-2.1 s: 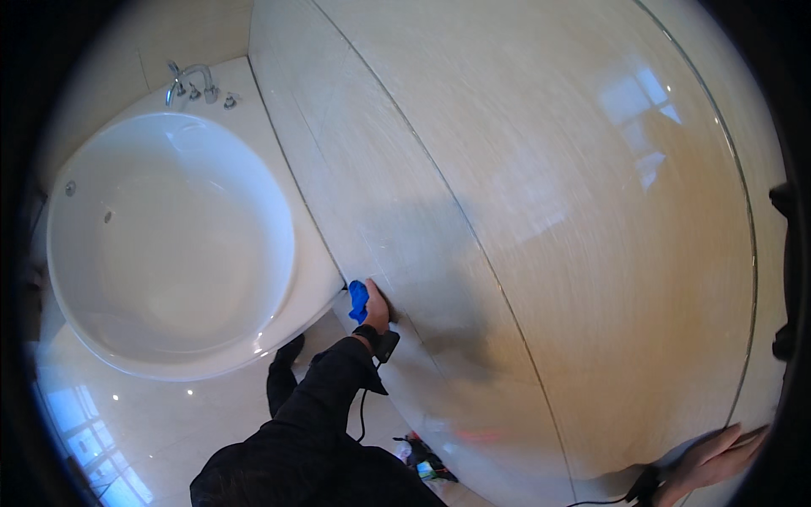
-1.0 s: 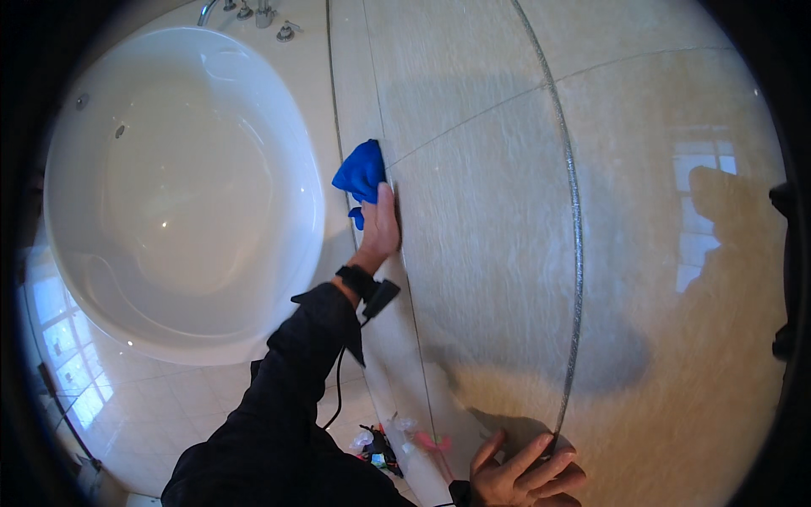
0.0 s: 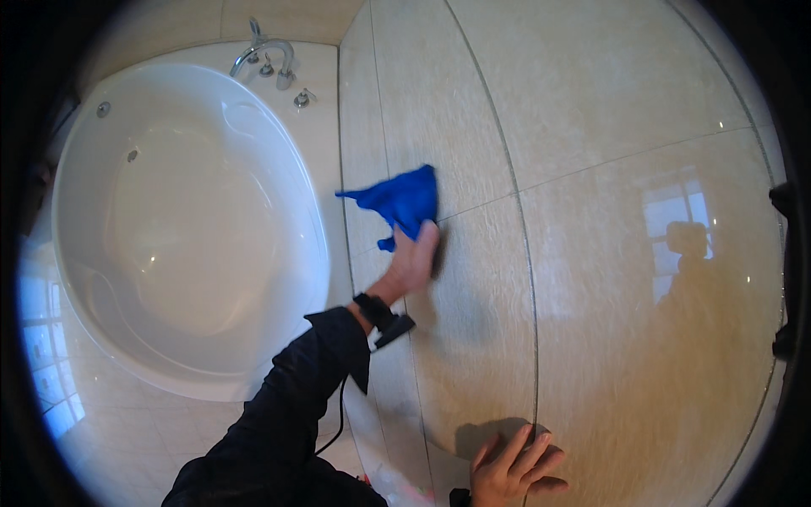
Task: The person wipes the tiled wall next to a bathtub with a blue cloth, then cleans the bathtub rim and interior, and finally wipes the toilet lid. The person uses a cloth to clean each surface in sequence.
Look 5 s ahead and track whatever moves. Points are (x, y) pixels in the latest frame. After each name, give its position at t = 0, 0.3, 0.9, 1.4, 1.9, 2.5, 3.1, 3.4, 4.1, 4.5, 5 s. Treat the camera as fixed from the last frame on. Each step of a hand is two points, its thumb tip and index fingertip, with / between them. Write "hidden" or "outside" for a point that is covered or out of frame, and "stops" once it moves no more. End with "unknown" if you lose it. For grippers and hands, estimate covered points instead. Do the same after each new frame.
blue cloth: (405, 200) (340, 239) (391, 363) (385, 383) (414, 468) (389, 466) (368, 416) (385, 436) (691, 421) (758, 201) (648, 245)
left hand: (431, 225)/(428, 213) (352, 226)/(354, 234) (398, 345)/(402, 354) (333, 363)/(396, 355) (385, 466)/(414, 446) (363, 472)/(384, 451) (360, 428)/(380, 410) (361, 436)/(378, 421) (363, 408)/(388, 400) (342, 372)/(365, 373) (334, 354)/(359, 350)
right hand: (497, 440)/(525, 428) (486, 441)/(522, 430) (504, 436)/(527, 420) (399, 472)/(416, 455) (355, 474)/(359, 451) (412, 469)/(412, 448) (356, 454)/(348, 417) (406, 452)/(413, 434) (665, 421)/(667, 424) (725, 220)/(738, 202) (637, 302)/(645, 279)

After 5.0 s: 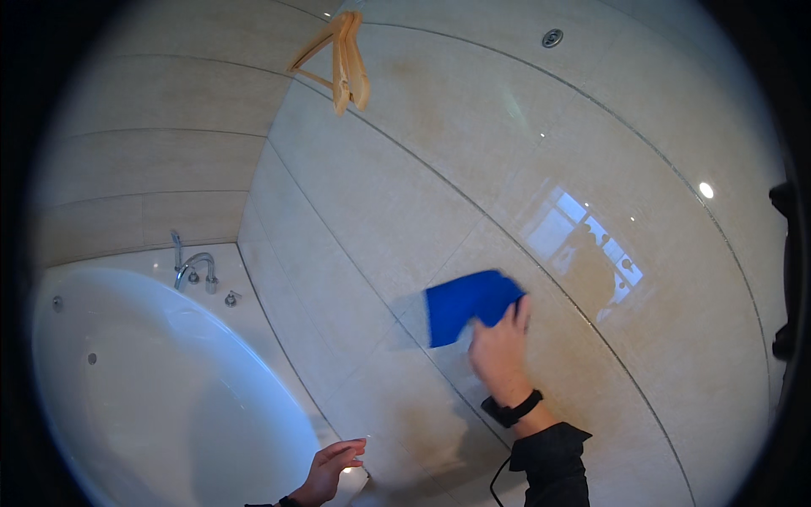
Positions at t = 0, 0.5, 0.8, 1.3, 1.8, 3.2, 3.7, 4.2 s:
blue cloth: (471, 302) (489, 167) (422, 258) (431, 320) (446, 310) (364, 294) (374, 393) (382, 339)
left hand: (349, 450)/(362, 443) (348, 447)/(358, 439) (349, 453)/(356, 444) (417, 413)/(415, 372) (468, 341)/(464, 299) (382, 297)/(368, 272) (392, 396)/(374, 378) (404, 357)/(391, 329)
right hand: (482, 330)/(481, 317) (478, 196)/(487, 185) (424, 278)/(422, 255) (436, 343)/(434, 325) (482, 373)/(490, 341) (500, 370)/(520, 332) (500, 366)/(521, 328) (503, 367)/(527, 331)

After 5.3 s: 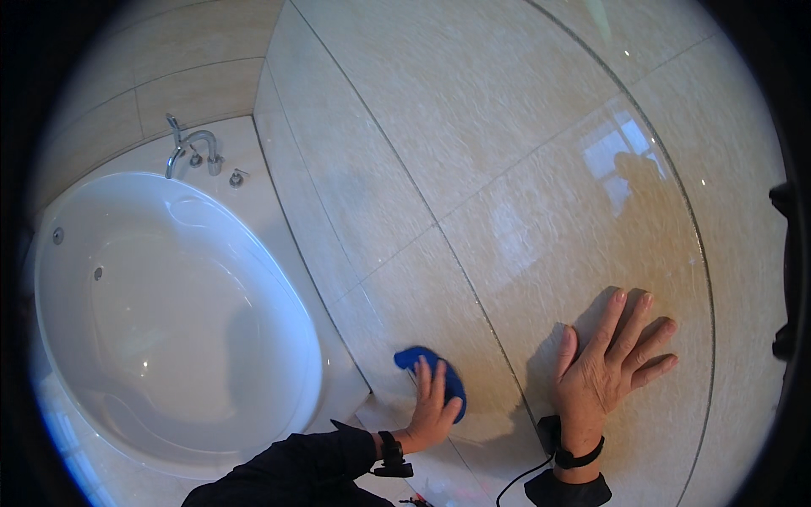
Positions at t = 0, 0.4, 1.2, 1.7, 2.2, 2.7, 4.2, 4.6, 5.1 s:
blue cloth: (433, 378) (427, 255) (365, 355) (372, 380) (323, 316) (334, 244) (374, 320) (463, 368) (343, 295)
left hand: (458, 398)/(438, 363) (461, 298)/(453, 252) (349, 329)/(350, 331) (352, 356)/(349, 355) (319, 305)/(312, 306) (342, 239)/(326, 229) (379, 292)/(370, 282) (462, 394)/(472, 365) (345, 274)/(343, 262)
right hand: (573, 326)/(623, 292) (574, 327)/(625, 290) (575, 327)/(629, 289) (579, 335)/(636, 298) (579, 356)/(656, 324) (576, 338)/(633, 302) (570, 311)/(597, 281) (572, 307)/(602, 280) (572, 334)/(607, 295)

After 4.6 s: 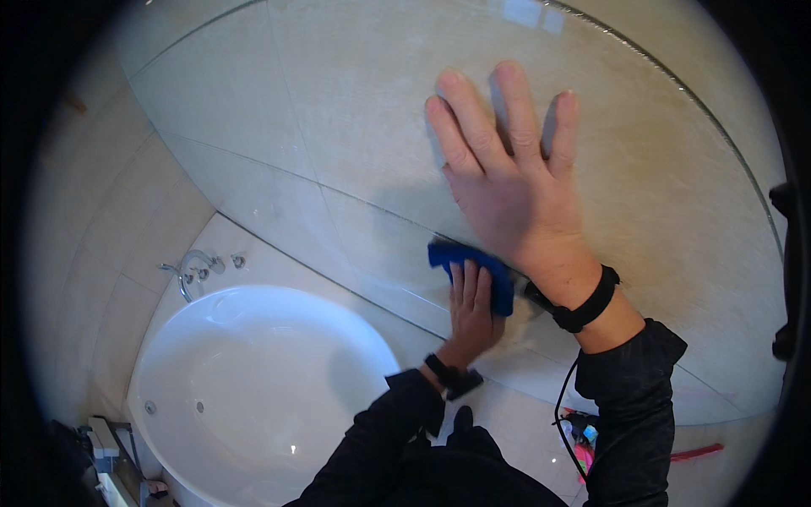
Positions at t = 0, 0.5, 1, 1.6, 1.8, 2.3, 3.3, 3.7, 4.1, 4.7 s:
blue cloth: (471, 273) (362, 279) (429, 331) (403, 278) (367, 221) outside (252, 162) (320, 228) (317, 199) (291, 220)
left hand: (493, 297)/(471, 265) (348, 263)/(347, 255) (409, 310)/(420, 304) (415, 274)/(382, 265) (389, 231)/(353, 208) (453, 10)/outside (245, 138)/(233, 138) (308, 210)/(296, 209) (348, 198)/(309, 181) (275, 206)/(273, 208)
right hand: (468, 152)/(441, 108) (489, 175)/(463, 113) (473, 168)/(464, 111) (469, 173)/(446, 115) (460, 165)/(437, 113) (444, 170)/(436, 119) (455, 163)/(439, 122) (464, 165)/(440, 114) (490, 173)/(470, 111) (512, 167)/(497, 99)

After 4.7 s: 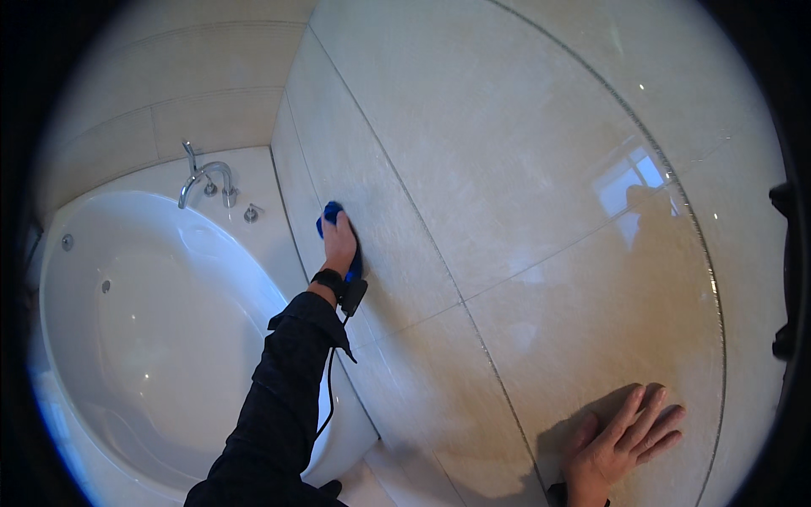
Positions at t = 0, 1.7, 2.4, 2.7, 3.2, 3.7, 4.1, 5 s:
blue cloth: (338, 236) (318, 268) (382, 142) (360, 214) (516, 121) (395, 200) (666, 294) outside
left hand: (339, 211)/(331, 207) (321, 263)/(317, 257) (411, 150)/(393, 122) (380, 198)/(361, 183) (539, 156)/(534, 97) (429, 189)/(392, 169) (643, 346)/(701, 314) (604, 5)/outside
right hand: (605, 415)/(645, 387) (597, 420)/(654, 394) (600, 414)/(644, 387) (593, 405)/(631, 379) (586, 396)/(621, 370) (587, 398)/(616, 368) (579, 398)/(613, 369) (584, 403)/(610, 371)

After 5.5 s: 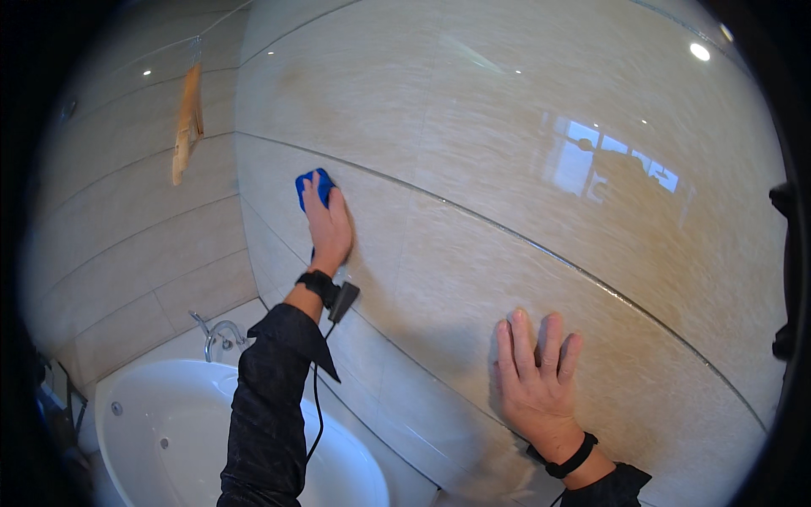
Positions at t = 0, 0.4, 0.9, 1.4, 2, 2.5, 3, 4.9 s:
blue cloth: (317, 195) (352, 148) (308, 244) (391, 351) (378, 191) (334, 317) (432, 388) (464, 427)
left hand: (337, 190)/(316, 174) (382, 157)/(360, 122) (318, 225)/(303, 218) (418, 363)/(391, 334) (413, 201)/(384, 161) (342, 306)/(324, 296) (456, 406)/(440, 376) (437, 406)/(412, 384)
right hand: (512, 361)/(509, 326) (516, 362)/(519, 330) (518, 361)/(519, 328) (517, 362)/(518, 325) (516, 364)/(517, 325) (518, 357)/(512, 324) (519, 359)/(516, 325) outside

